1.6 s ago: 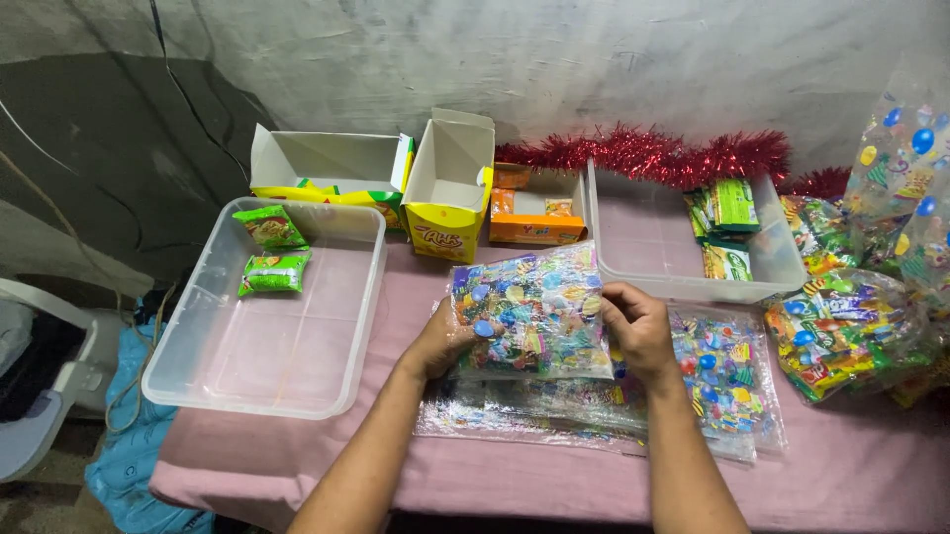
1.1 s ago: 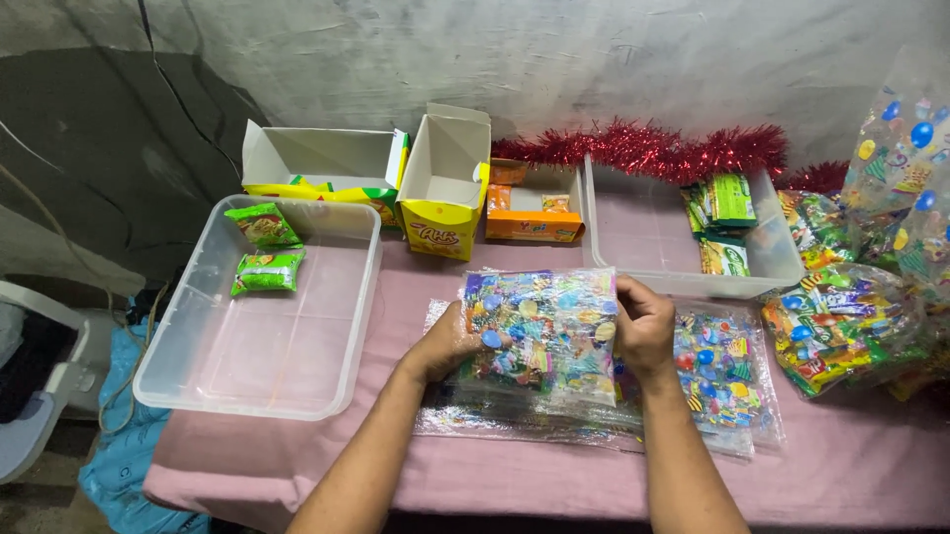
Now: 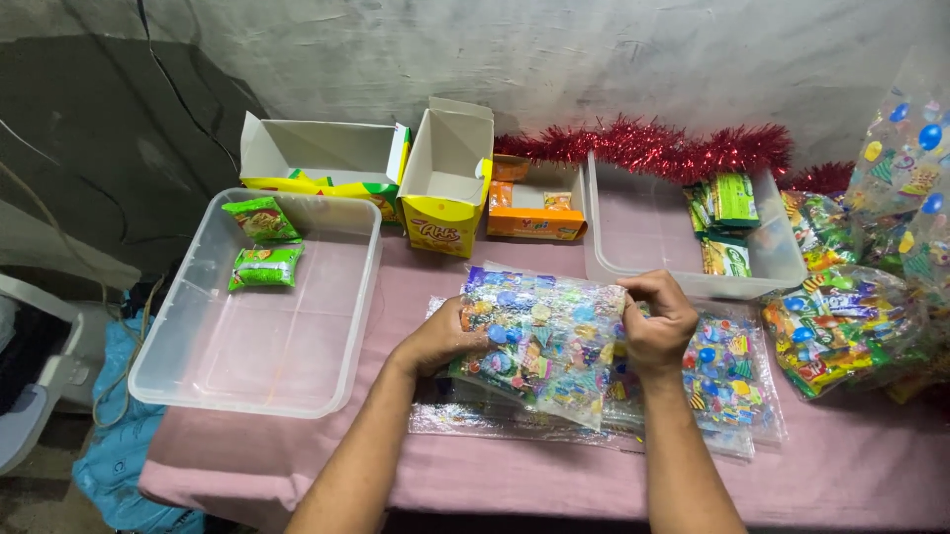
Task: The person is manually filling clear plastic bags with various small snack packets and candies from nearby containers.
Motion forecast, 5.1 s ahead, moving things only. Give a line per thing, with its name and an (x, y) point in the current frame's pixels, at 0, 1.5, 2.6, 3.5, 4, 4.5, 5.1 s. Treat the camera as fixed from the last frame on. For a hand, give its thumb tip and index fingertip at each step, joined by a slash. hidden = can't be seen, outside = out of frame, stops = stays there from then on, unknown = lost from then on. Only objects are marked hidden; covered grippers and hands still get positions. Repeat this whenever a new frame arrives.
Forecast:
clear balloon-print bag with snacks: (540, 343) (518, 285) (532, 308) (541, 333) (540, 337) (537, 317) (506, 280)
left hand: (507, 342)/(507, 317) (498, 316)/(486, 279) (505, 325)/(499, 297) (506, 332)/(502, 298) (506, 332)/(502, 299) (504, 320)/(492, 285) (483, 288)/(465, 271)
right hand: (618, 289)/(620, 283) (589, 308)/(593, 315) (603, 297)/(605, 331) (623, 296)/(630, 261) (615, 292)/(606, 285) (613, 290)/(632, 263) (583, 305)/(583, 268)

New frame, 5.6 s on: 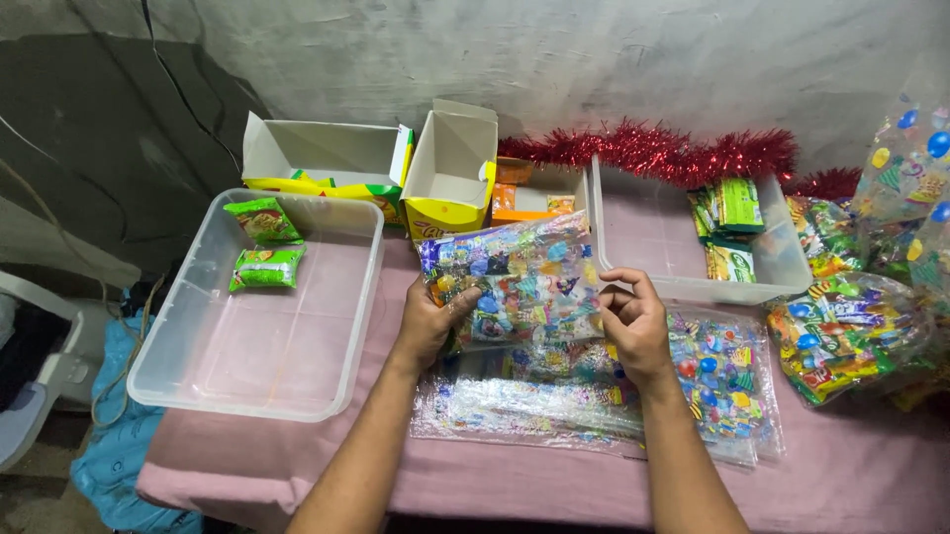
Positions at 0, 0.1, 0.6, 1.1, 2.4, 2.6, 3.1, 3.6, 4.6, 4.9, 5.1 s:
clear balloon-print bag with snacks: (514, 283) (514, 284) (523, 297) (537, 325) (541, 325) (524, 292) (506, 271) (506, 272) (533, 317) (538, 324) (538, 327)
left hand: (489, 292)/(470, 269) (489, 291)/(470, 273) (494, 299)/(476, 285) (504, 317)/(494, 295) (513, 322)/(499, 292) (502, 298)/(485, 279) (478, 278)/(460, 269) (475, 280)/(460, 265) (498, 305)/(489, 288) (498, 312)/(492, 291) (498, 316)/(493, 294)
right hand: (597, 305)/(604, 275) (599, 300)/(602, 276) (605, 287)/(591, 296) (612, 289)/(605, 303) (627, 287)/(621, 307) (611, 307)/(606, 306) (571, 324)/(586, 313) (614, 299)/(597, 303) (612, 293)/(608, 293) (620, 294)/(623, 289) (628, 285)/(623, 284)

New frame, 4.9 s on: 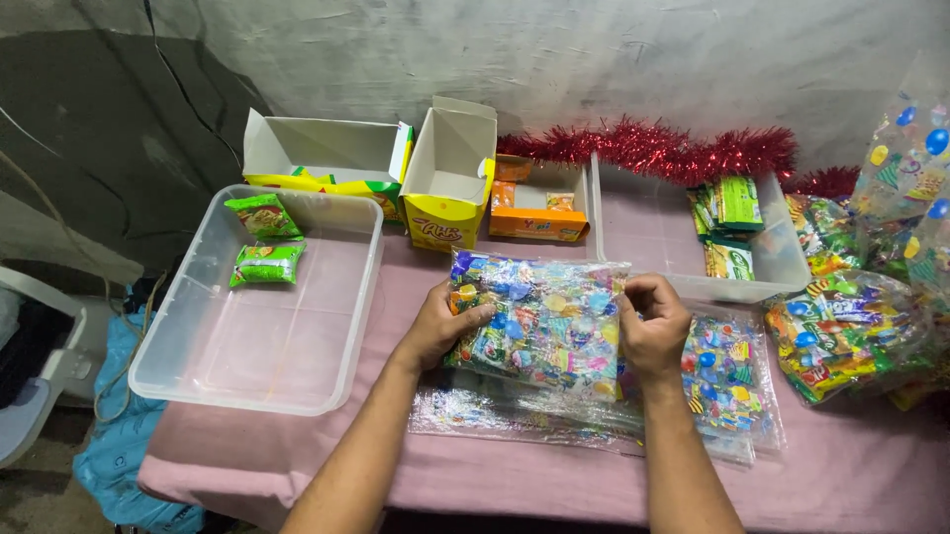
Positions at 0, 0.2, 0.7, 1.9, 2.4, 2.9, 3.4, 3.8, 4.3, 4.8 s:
clear balloon-print bag with snacks: (536, 322) (536, 325) (535, 330) (541, 320) (520, 293) (501, 267) (502, 271) (510, 280) (530, 308) (534, 323)
left hand: (496, 310)/(491, 289) (497, 314)/(492, 292) (496, 312)/(492, 289) (506, 320)/(495, 293) (491, 292)/(471, 276) (468, 274)/(452, 260) (471, 277)/(456, 264) (476, 286)/(460, 269) (488, 301)/(476, 283) (492, 312)/(485, 291)
right hand: (618, 292)/(621, 287) (626, 283)/(621, 282) (624, 285)/(617, 281) (621, 286)/(622, 316) (599, 295)/(599, 311) (584, 306)/(583, 310) (619, 293)/(602, 279) (602, 307)/(614, 267) (603, 294)/(607, 294) (624, 287)/(635, 276)

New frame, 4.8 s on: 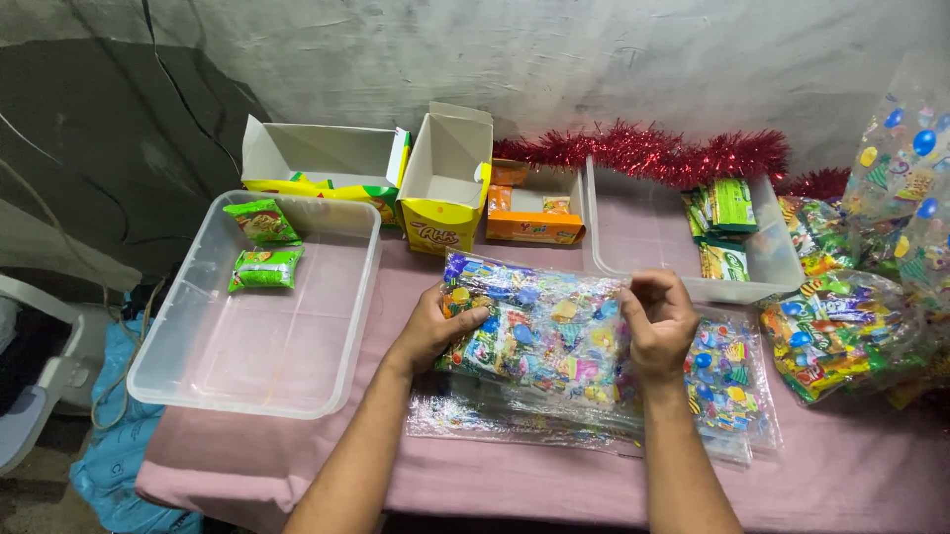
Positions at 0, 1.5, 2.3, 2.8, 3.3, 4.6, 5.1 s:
clear balloon-print bag with snacks: (531, 325) (534, 313) (506, 271) (504, 269) (510, 274) (532, 332) (524, 300)
left hand: (489, 314)/(482, 293) (492, 308)/(480, 289) (474, 281)/(459, 264) (464, 276)/(451, 263) (466, 281)/(455, 268) (482, 308)/(478, 289) (484, 297)/(472, 279)
right hand: (619, 289)/(630, 277) (641, 286)/(629, 307) (596, 300)/(597, 316) (608, 304)/(603, 317) (648, 290)/(615, 300) (629, 294)/(639, 266) (662, 298)/(624, 303)

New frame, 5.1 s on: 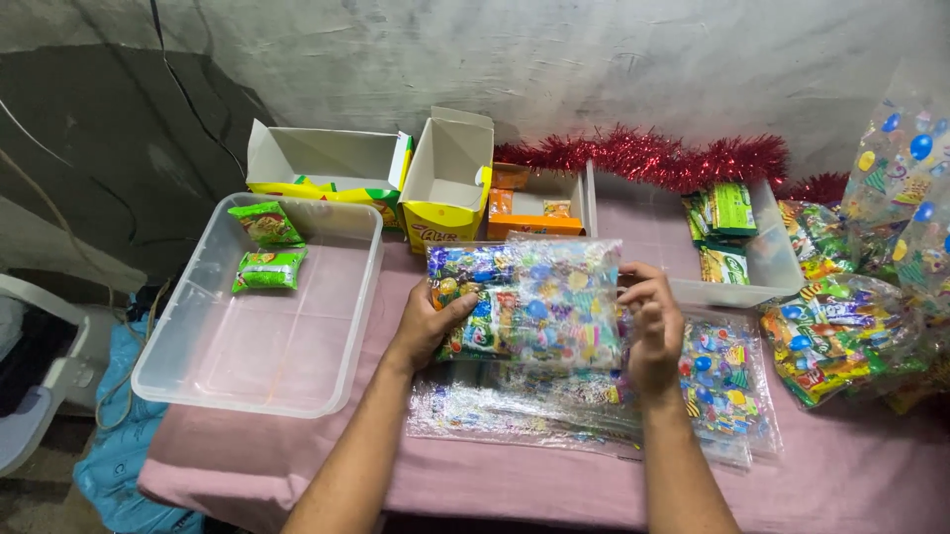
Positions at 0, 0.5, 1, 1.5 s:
clear balloon-print bag with snacks: (524, 301) (506, 277) (539, 315) (542, 327)
left hand: (484, 298)/(472, 281) (471, 283)/(456, 264) (490, 310)/(481, 283) (472, 278)/(434, 228)
right hand: (660, 299)/(624, 305) (605, 301)/(601, 321) (628, 300)/(630, 318) (620, 301)/(618, 320)

